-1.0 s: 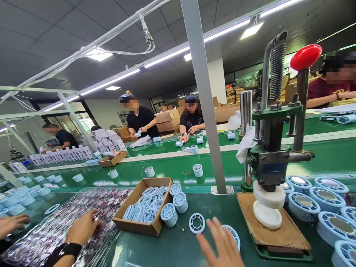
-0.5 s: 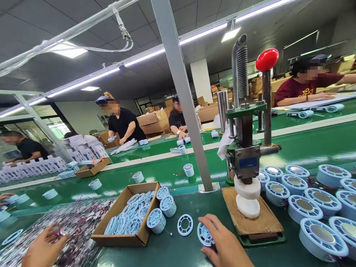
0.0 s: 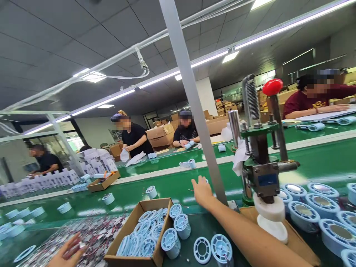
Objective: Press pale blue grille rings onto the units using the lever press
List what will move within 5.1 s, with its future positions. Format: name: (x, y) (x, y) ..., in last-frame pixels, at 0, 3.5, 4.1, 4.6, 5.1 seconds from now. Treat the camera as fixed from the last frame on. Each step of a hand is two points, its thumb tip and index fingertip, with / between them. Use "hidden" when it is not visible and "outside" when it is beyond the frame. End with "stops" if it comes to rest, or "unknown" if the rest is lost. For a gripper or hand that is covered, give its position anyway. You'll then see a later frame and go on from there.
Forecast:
pale blue round unit: (221, 250) (221, 250) outside outside outside
pale blue round unit: (205, 182) (217, 210) stops
small silver disc with wires: (80, 246) outside outside outside outside
left hand: (88, 238)/(84, 234) outside/(242, 250) outside/(241, 249) outside/(248, 249) outside/(246, 248)
right hand: (195, 191)/(195, 182) outside outside outside outside

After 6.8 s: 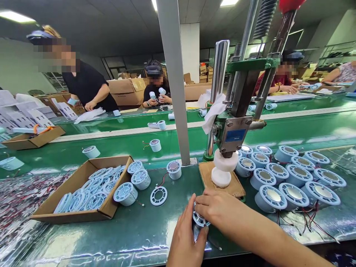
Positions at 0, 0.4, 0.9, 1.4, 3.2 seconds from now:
pale blue round unit: (201, 216) (201, 215) (201, 217) (208, 222) (196, 189)
pale blue grille ring: (159, 196) (159, 196) (159, 196) (178, 220) (197, 186)
small silver disc with wires: hidden hidden hidden (208, 219) (196, 185)
left hand: (201, 228)/(193, 198) (201, 228)/(194, 199) (158, 207)/(162, 190) (176, 227)/(176, 204) (205, 196)/(194, 179)
right hand: (204, 217)/(200, 215) (203, 218)/(200, 216) (196, 231)/(185, 211) (212, 237)/(203, 205) (300, 60)/(304, 14)

